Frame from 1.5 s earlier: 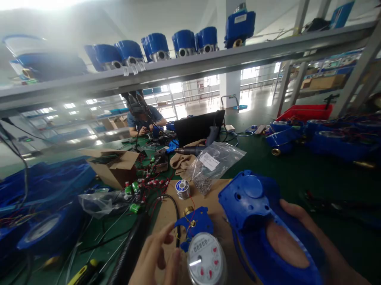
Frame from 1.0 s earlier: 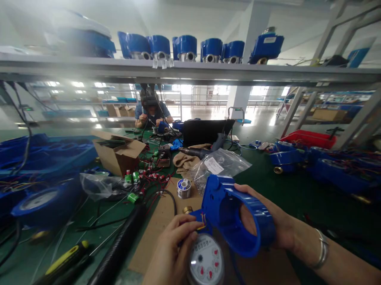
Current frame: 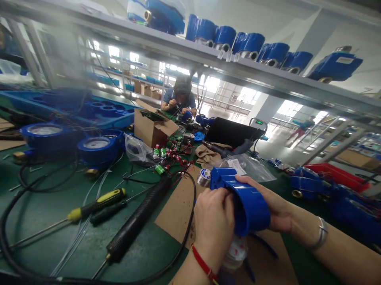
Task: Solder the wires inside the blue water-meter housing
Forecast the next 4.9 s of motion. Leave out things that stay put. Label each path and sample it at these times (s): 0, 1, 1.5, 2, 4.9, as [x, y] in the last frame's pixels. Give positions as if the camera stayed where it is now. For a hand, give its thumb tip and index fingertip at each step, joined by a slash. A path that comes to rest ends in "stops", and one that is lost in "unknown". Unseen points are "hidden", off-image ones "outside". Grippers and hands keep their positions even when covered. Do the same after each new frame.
blue plastic water-meter housing: [239, 201] [230, 200] [225, 199] [228, 217] [256, 207]
left hand: [226, 197]/[233, 204] [223, 196]/[226, 201] [219, 196]/[211, 188] [196, 204]/[192, 198] [264, 203]/[256, 181]

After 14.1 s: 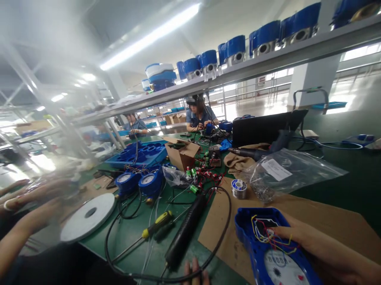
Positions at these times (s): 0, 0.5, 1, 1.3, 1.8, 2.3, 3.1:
blue plastic water-meter housing: [271, 245] [272, 246] [265, 231] [262, 223] [262, 226] stops
black corded electric screwdriver: [187, 230] [192, 212] [207, 137] [244, 131] [260, 137] [265, 137] [255, 141]
right hand: [264, 225]/[257, 213] [269, 230]/[256, 213] [274, 230]/[264, 220] [274, 230]/[262, 219] stops

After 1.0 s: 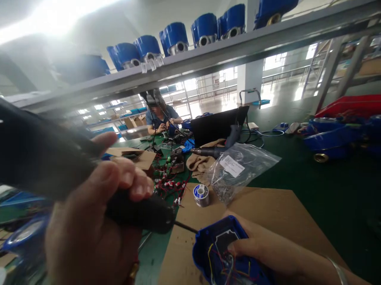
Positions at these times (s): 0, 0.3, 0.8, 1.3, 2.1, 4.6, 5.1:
blue plastic water-meter housing: [226, 253] [223, 244] [223, 249] [221, 250] [222, 251] [237, 265] [239, 270]
black corded electric screwdriver: [74, 174] [162, 145] [187, 155] [187, 159] [183, 160] hidden hidden
left hand: [114, 157]/[111, 138] [198, 165]/[182, 146] [142, 147]/[205, 163] [131, 145]/[206, 164] [219, 171]/[196, 154] [244, 203]/[218, 184] [250, 202]/[213, 164]

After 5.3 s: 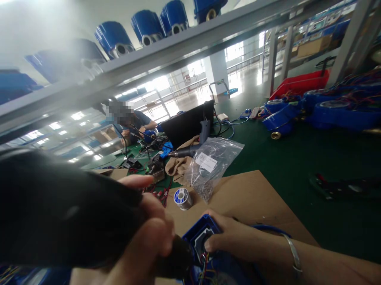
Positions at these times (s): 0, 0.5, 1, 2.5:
blue plastic water-meter housing: [211, 253] [200, 237] [203, 241] [214, 243]
black corded electric screwdriver: [105, 206] [128, 180] [131, 174] [132, 200]
right hand: [210, 247]/[202, 228] [225, 262]/[207, 243] [221, 262]/[211, 231] [214, 230]/[212, 239]

